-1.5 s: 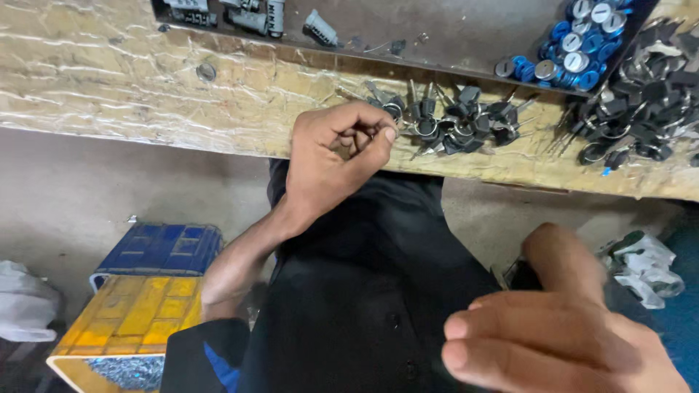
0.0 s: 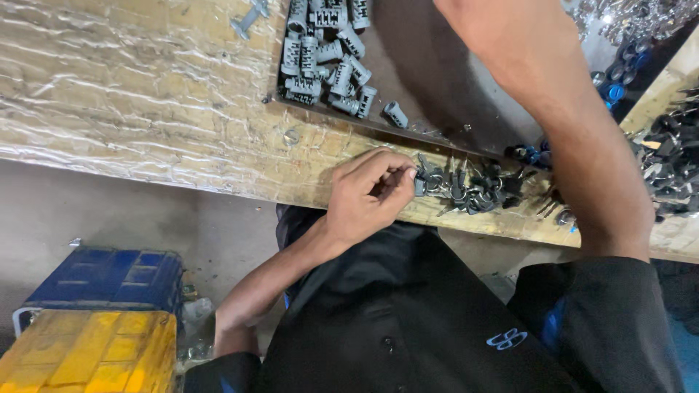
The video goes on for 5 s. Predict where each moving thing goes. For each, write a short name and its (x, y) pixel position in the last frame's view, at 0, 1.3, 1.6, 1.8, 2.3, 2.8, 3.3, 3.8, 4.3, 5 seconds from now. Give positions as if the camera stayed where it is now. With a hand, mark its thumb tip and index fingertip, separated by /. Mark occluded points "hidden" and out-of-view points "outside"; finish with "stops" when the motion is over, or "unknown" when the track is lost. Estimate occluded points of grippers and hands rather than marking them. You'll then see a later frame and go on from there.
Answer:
grey lock cylinder: (395, 115) (395, 115) (395, 115) (395, 115) (395, 115) (395, 115) (395, 115) (395, 115) (395, 115) (420, 190)
tiny metal shutter plate: hidden hidden hidden hidden hidden (431, 191) (431, 196) (420, 192) (401, 181) (407, 189)
left hand: (412, 172)/(408, 168) (403, 160)/(399, 159) (406, 163)/(402, 163) (406, 163)/(402, 162) (395, 160)/(396, 162) (420, 185)/(430, 184) (419, 193)/(427, 189) (413, 187)/(416, 183) (391, 177)/(394, 175) (395, 182)/(400, 192)

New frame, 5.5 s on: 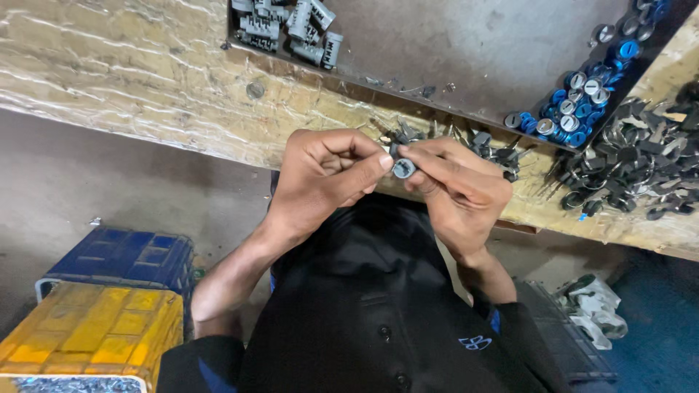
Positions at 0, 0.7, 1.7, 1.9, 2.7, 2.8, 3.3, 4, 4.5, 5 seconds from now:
grey lock cylinder: (403, 168) (403, 173) (411, 169) (411, 158) (395, 156) (373, 150) (349, 123) (358, 121) (359, 116) (421, 197)
blue lock cap: hidden hidden hidden hidden hidden hidden hidden hidden (519, 34) (431, 198)
left hand: (385, 161)/(387, 169) (393, 167)/(383, 168) (401, 168)/(387, 165) (402, 155)/(390, 151) (380, 156)/(389, 151) (366, 148)/(372, 140) (349, 120)/(345, 111) (359, 120)/(353, 113) (358, 116)/(356, 106) (416, 190)/(416, 185)
right hand: (409, 169)/(408, 148) (412, 169)/(402, 157) (425, 164)/(418, 147) (424, 152)/(419, 135) (460, 160)/(455, 149) (510, 138)/(510, 126) (610, 27)/(623, 15) (509, 45)/(520, 40) (529, 43)/(527, 22) (435, 198)/(443, 196)

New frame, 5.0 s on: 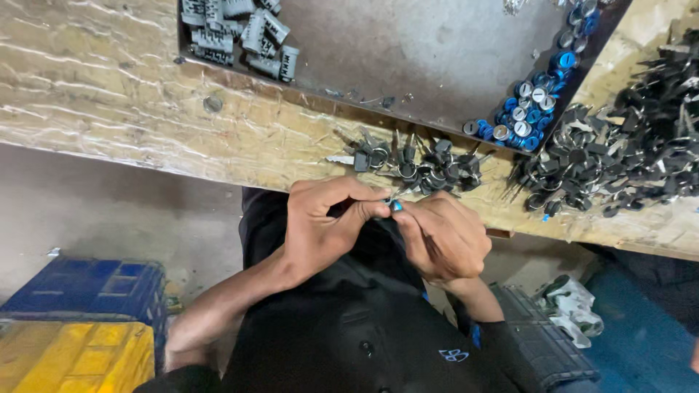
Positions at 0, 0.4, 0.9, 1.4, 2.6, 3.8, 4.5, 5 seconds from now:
grey lock cylinder: (388, 205) (371, 224) (357, 180) (341, 130) (371, 158) (352, 137) stops
blue lock cap: (396, 205) (382, 211) (364, 170) (345, 124) (376, 154) (360, 139) stops
black-headed keys on a ring: (368, 157) (368, 157) hidden hidden (399, 165) (373, 145) stops
left hand: (383, 199)/(383, 193) (377, 215)/(374, 208) (390, 161)/(395, 158) (341, 130)/(346, 116) (371, 160)/(377, 150) (343, 144)/(341, 126) (319, 124)/(322, 128) (372, 166)/(381, 165)
right hand: (401, 205)/(408, 202) (389, 211)/(395, 205) (397, 174)/(381, 164) (372, 149)/(379, 132) (411, 155)/(410, 152) (496, 45)/(510, 27) (508, 11)/(517, 3) (417, 165)/(431, 157)

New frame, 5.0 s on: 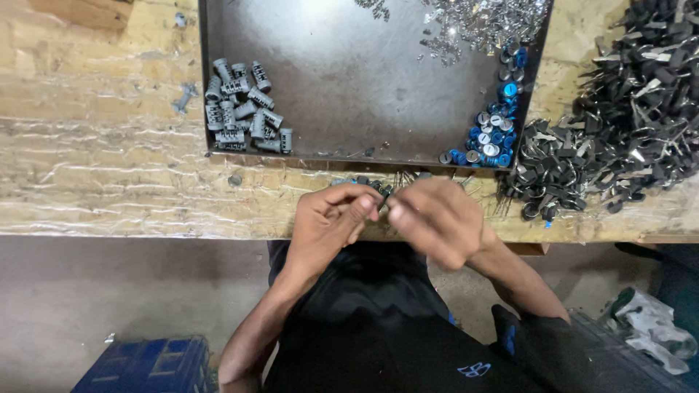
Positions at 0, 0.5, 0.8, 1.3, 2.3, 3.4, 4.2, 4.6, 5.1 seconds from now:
tiny metal shutter plate: (383, 207) (342, 193) (332, 186) (315, 173) (373, 200) hidden (360, 193) (357, 191) (332, 193)
left hand: (366, 205)/(375, 202) (336, 197)/(340, 192) (305, 175)/(302, 175) (309, 175)/(305, 173) (365, 195)/(363, 198) (315, 174)/(315, 175) (352, 196)/(361, 191) (353, 194)/(361, 193) (325, 193)/(331, 197)
right hand: (399, 197)/(404, 188) (385, 123)/(385, 110) (362, 38)/(354, 24) (357, 19)/(356, 14) (376, 194)/(374, 195) (331, 44)/(330, 40) (358, 199)/(367, 194) (362, 198)/(360, 188) (305, 137)/(309, 119)

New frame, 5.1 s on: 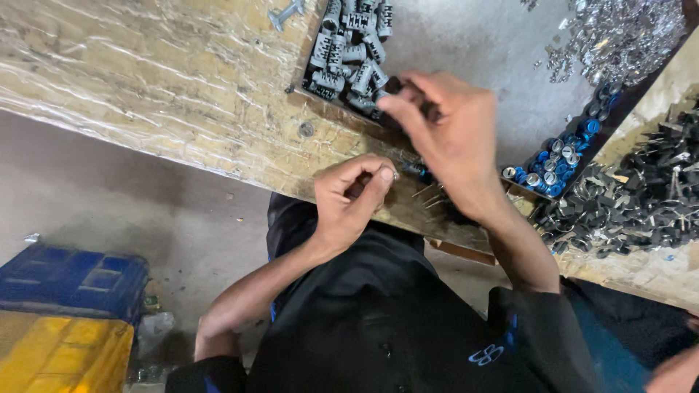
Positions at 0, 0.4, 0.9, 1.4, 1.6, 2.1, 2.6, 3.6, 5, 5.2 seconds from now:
grey lock cylinder: (380, 104) (416, 93) (454, 135) (453, 206) (453, 207) (440, 207) (430, 214) (393, 162) (390, 200) (400, 178)
grey lock cylinder: (360, 103) (384, 100) stops
blue lock cap: hidden hidden hidden hidden hidden hidden hidden (508, 120) (397, 200) (406, 177)
tiny metal shutter plate: (395, 174) (401, 171) (408, 168) (444, 198) hidden hidden hidden hidden hidden hidden
left hand: (388, 172)/(392, 177) (395, 172)/(397, 176) (399, 166)/(405, 177) (435, 197)/(436, 206) (441, 199)/(438, 204) (433, 200)/(424, 198) (427, 212)/(428, 201) (392, 161)/(387, 154) (391, 199)/(396, 191) (403, 178)/(410, 167)
right hand: (394, 107)/(405, 87) (414, 106)/(431, 80) (457, 147)/(464, 126) (448, 208)/(466, 200) (447, 209)/(468, 208) (438, 218)/(455, 210) (418, 233)/(439, 227) (510, 129)/(524, 115) (440, 209)/(455, 184) (428, 201)/(440, 177)

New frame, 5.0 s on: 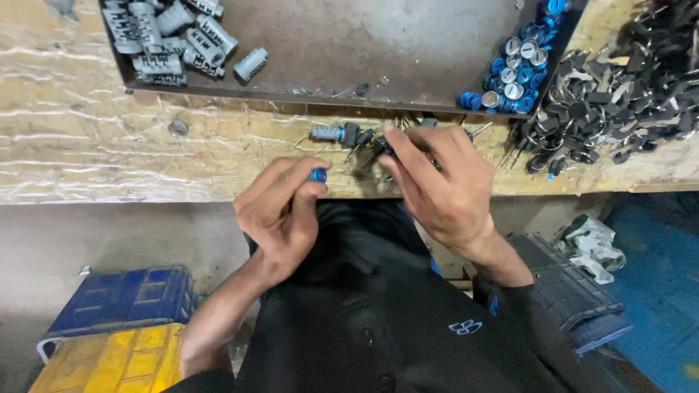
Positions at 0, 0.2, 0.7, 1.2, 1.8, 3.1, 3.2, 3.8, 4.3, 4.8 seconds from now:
grey lock cylinder: (324, 133) (326, 127) (357, 148) (354, 148) (317, 137) (334, 120) stops
grey lock cylinder: (312, 177) (315, 149) (336, 167) (340, 162) (343, 156) (338, 149) (338, 148) (338, 148) (338, 148) hidden
blue lock cap: (339, 134) (341, 134) (369, 152) hidden hidden (345, 123) (345, 123) (345, 123) hidden hidden
blue lock cap: (319, 175) (320, 146) (342, 165) (352, 170) (352, 151) (346, 148) (345, 148) (345, 148) hidden hidden
black-headed keys on a ring: (358, 138) (356, 140) (378, 159) (364, 166) (362, 142) (361, 137) (361, 136) (361, 136) (361, 136) hidden
left hand: (315, 175)/(318, 164) (321, 147)/(324, 132) (348, 167)/(348, 149) (338, 174)/(348, 157) (331, 154)/(340, 133) (302, 155)/(310, 156) (281, 133)/(283, 130) (252, 108)/(256, 110) (311, 116)/(315, 118) (363, 148)/(361, 145)
right hand: (374, 171)/(376, 138) (365, 163)/(363, 134) (379, 160)/(387, 150) (361, 164)/(362, 155) (381, 79)/(383, 67) (325, 165)/(318, 158) (335, 59)/(327, 52) outside (359, 80)/(356, 65) (380, 141)/(376, 128)

